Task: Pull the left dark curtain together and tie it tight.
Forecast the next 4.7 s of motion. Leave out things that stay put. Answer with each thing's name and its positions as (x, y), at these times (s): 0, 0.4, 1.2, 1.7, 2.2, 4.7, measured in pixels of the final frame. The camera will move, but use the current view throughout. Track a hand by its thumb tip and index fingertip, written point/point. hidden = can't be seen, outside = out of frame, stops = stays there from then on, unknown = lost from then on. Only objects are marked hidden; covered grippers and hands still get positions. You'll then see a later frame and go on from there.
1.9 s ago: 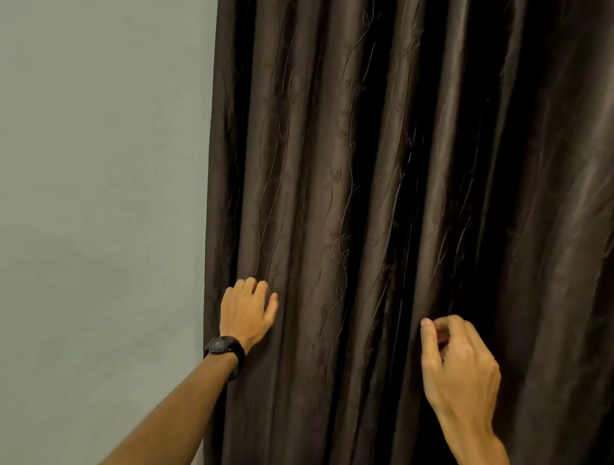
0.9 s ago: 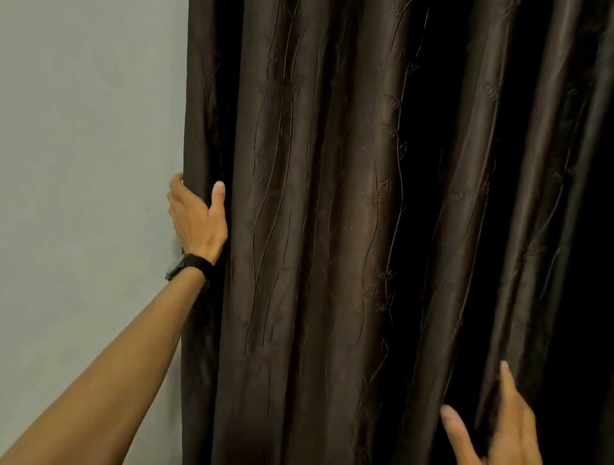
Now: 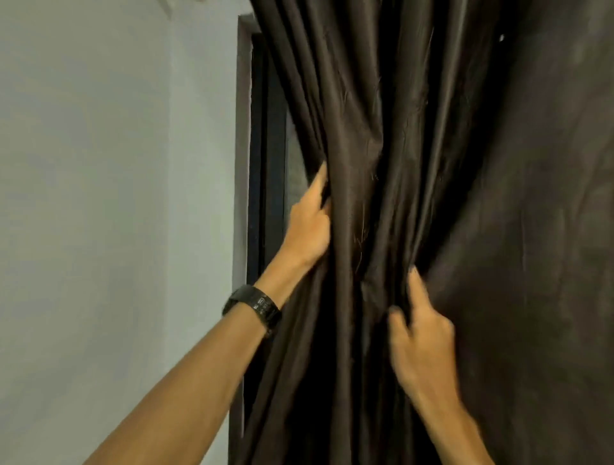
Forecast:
dark brown curtain: (360, 240) (317, 212) (332, 162) (350, 155) (336, 156) (281, 331)
left hand: (340, 198)/(335, 160) (327, 177)/(317, 171) (289, 151)/(272, 148) (286, 14)/outside (270, 41)/outside (278, 400)/(284, 373)
right hand: (390, 309)/(410, 262) (315, 306)/(329, 252) (346, 106)/(411, 52) (404, 16)/outside (331, 22)/outside (305, 411)/(309, 401)

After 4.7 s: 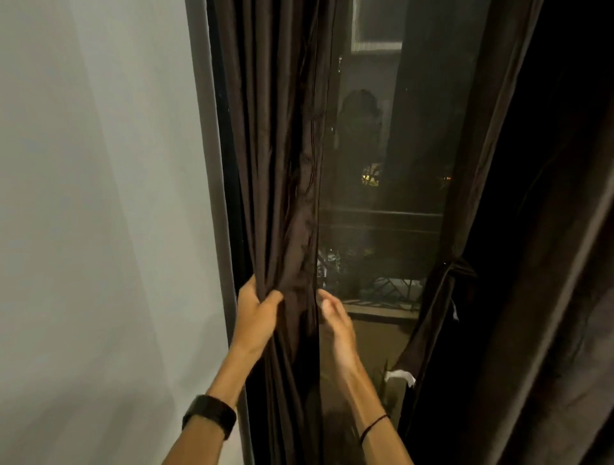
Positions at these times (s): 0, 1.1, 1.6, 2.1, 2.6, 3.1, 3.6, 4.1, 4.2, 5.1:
dark brown curtain: (283, 221) (288, 230) (283, 227) (261, 223) (272, 222) (290, 205) (282, 198) (285, 170) (284, 166) (272, 158)
dark fabric curtain tie: hidden (280, 305) (273, 334) (277, 345) (281, 358) (298, 319) (308, 328) (296, 338) (287, 337) (279, 331)
left hand: (282, 291)/(289, 265) (315, 346)/(287, 305) (302, 362)/(300, 342) (234, 361)/(231, 344) (294, 344)/(295, 332) (299, 342)/(300, 332) (301, 342)/(301, 324) (292, 342)/(284, 323) (280, 343)/(279, 321) (271, 324)/(281, 323)
right hand: (316, 298)/(312, 290) (277, 338)/(325, 292) unknown

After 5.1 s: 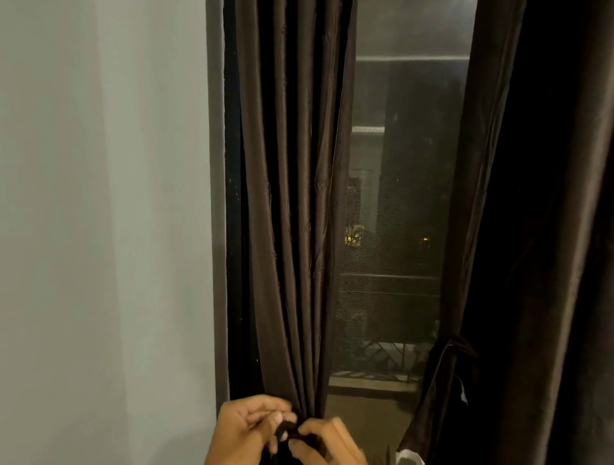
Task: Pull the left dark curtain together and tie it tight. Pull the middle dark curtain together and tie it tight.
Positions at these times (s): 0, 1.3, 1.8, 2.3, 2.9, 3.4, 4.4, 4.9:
dark brown curtain: (293, 249) (290, 300) (251, 297) (349, 289) stops
dark brown curtain: (532, 249) (532, 249) (532, 249) (532, 249) outside outside outside (523, 188)
dark fabric curtain tie: (288, 430) (288, 440) (251, 440) hidden hidden hidden hidden hidden
left hand: (279, 421)/(290, 420) (268, 432)/(284, 431) (200, 430)/(204, 429) (486, 125)/(470, 118) outside outside outside outside
right hand: (297, 417)/(290, 409) (307, 435)/(306, 436) (304, 457)/(310, 452) outside outside outside outside outside

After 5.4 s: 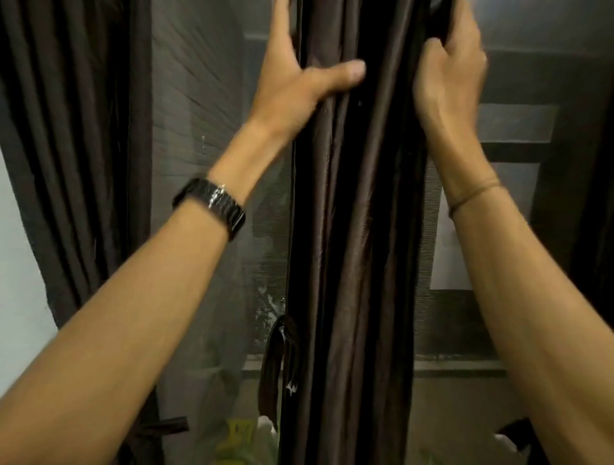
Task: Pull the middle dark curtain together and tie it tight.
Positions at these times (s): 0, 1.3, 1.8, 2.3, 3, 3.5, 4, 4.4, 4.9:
dark brown curtain: (355, 230) (342, 285) (324, 259) (319, 252) (337, 258) (329, 261) (332, 248) (345, 250) (345, 246)
dark curtain tie with white ends: (276, 360) (308, 371) (267, 366) (274, 359) (325, 345) (316, 343) (322, 345) (335, 346) (340, 344)
left hand: (357, 78)/(302, 18) (318, 374)/(326, 368) (278, 348)/(286, 348) (286, 356)/(285, 360) (369, 376)/(368, 340) (363, 360)/(348, 346) (362, 360)/(338, 324) (343, 382)/(350, 361) (346, 352)/(339, 349)
right hand: (439, 52)/(443, 14) (344, 384)/(372, 330) (353, 382)/(370, 336) (305, 365)/(298, 357) (344, 386)/(354, 403) (357, 379)/(361, 364) (363, 378)/(368, 379) (350, 341)/(360, 344) (359, 334)/(363, 337)

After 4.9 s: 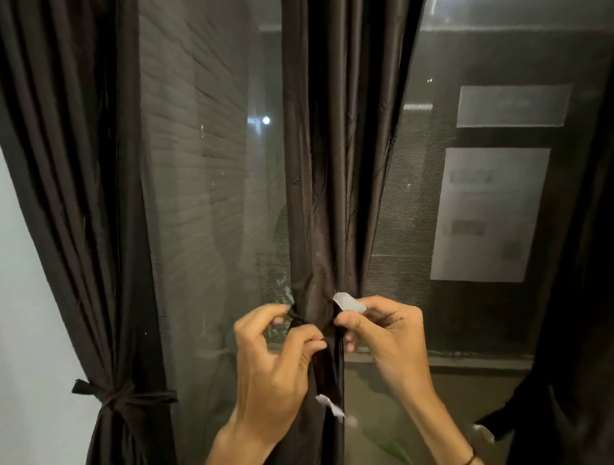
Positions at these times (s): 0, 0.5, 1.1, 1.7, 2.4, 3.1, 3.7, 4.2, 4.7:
dark brown curtain: (328, 230) (328, 237) (316, 247) (322, 248) (299, 244) outside stops
dark brown curtain: (580, 326) (580, 326) (580, 326) (580, 326) (580, 326) (580, 326) outside outside outside
dark curtain tie with white ends: (317, 324) (343, 318) (323, 324) (333, 316) (304, 307) (334, 301) stops
left hand: (320, 331)/(314, 328) (327, 300)/(329, 311) (306, 323)/(321, 317) (317, 329)/(328, 295) (276, 275)/(273, 267) (336, 256)/(345, 248) outside outside outside
right hand: (337, 315)/(340, 318) (333, 317)/(332, 300) (333, 323)/(320, 310) (341, 309)/(346, 325) (342, 342)/(349, 343) (391, 315)/(402, 295) outside outside outside

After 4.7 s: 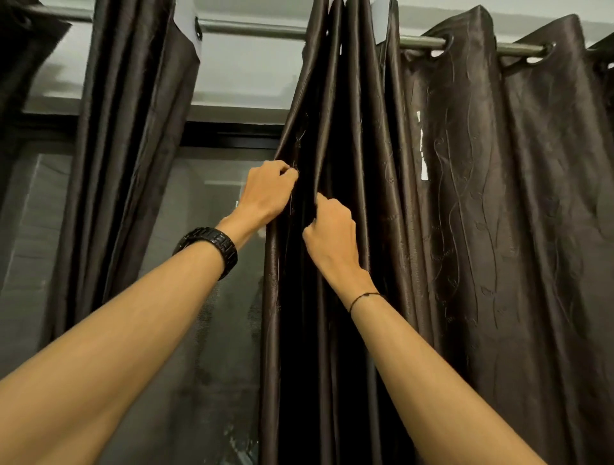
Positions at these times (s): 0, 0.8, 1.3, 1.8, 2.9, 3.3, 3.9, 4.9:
dark brown curtain: (331, 259) (260, 246) (280, 265) (291, 238) (260, 349) (269, 366) (279, 385) (270, 385)
left hand: (292, 173)/(293, 189) (196, 141)/(194, 162) (240, 160)/(233, 160) (248, 167)/(266, 133) unknown
right hand: (317, 220)/(313, 209) (291, 167)/(322, 175) (240, 176)/(236, 179) (348, 183)/(341, 185) (281, 287)/(281, 279) unknown

